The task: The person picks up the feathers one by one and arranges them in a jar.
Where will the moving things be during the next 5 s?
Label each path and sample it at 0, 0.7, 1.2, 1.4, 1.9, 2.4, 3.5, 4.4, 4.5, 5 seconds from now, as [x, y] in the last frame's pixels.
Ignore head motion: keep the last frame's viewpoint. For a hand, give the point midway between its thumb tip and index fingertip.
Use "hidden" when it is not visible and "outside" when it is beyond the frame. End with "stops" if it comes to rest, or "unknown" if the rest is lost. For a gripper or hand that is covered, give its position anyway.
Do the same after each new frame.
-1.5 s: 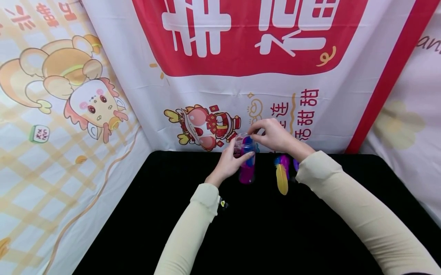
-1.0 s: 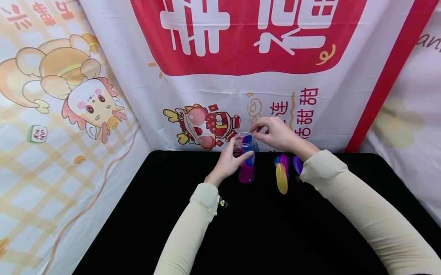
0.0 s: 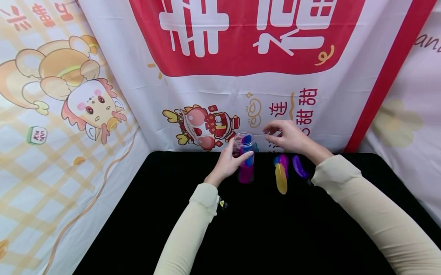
right hand: [260, 135] [270, 143] [275, 151] [276, 153] [277, 159] [277, 164] [275, 170] [275, 169] [275, 168] [273, 158]

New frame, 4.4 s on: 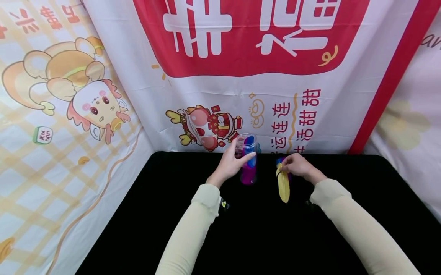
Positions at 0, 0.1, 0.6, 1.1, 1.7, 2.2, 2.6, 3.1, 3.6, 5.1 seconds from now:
yellow feather: [283, 185] [283, 185] [281, 174] [278, 166] [275, 157] [270, 143] [270, 138] [265, 129] [258, 120] [249, 144]
right hand: [278, 170] [278, 169] [276, 158] [275, 149] [274, 140] [271, 128] [270, 123] [267, 113] [262, 105] [246, 131]

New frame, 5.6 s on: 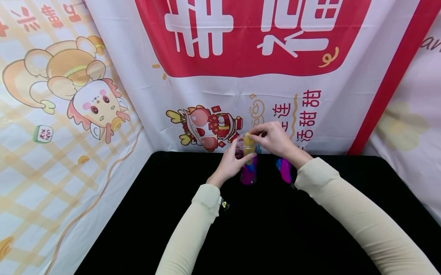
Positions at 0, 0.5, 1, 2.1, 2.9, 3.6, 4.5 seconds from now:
yellow feather: [249, 149] [250, 155] [247, 157] [250, 170] stops
right hand: [244, 136] [245, 139] [246, 139] [255, 137] [269, 139] [280, 143] [292, 149]

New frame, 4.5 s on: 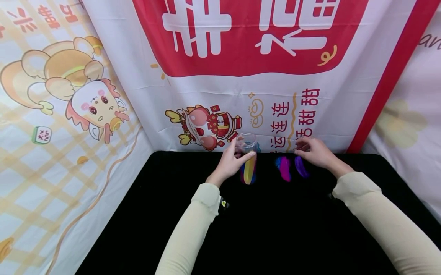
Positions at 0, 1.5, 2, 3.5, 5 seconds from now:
purple feather: [300, 167] [300, 167] [300, 168] [301, 168] [296, 158]
right hand: [291, 148] [298, 159] [298, 161] [297, 163] [294, 153]

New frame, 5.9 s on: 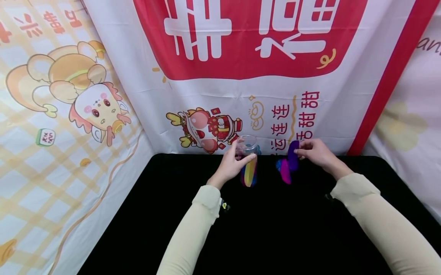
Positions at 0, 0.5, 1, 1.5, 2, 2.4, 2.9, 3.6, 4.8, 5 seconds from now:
purple feather: [293, 156] [290, 151] [287, 146] [282, 143] [279, 140] [276, 139] [272, 135] [266, 129] [255, 123] [253, 125]
right hand: [292, 151] [289, 147] [286, 142] [281, 139] [278, 136] [275, 134] [272, 131] [266, 126] [255, 120] [253, 121]

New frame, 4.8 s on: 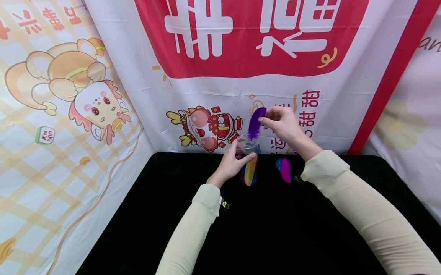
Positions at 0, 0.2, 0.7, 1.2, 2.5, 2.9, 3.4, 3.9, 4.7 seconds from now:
purple feather: [256, 122] [254, 124] [252, 131] [251, 136] [250, 168] stops
right hand: [256, 119] [254, 120] [252, 126] [251, 132] [249, 138] [253, 138] [263, 140] [270, 141] [276, 144]

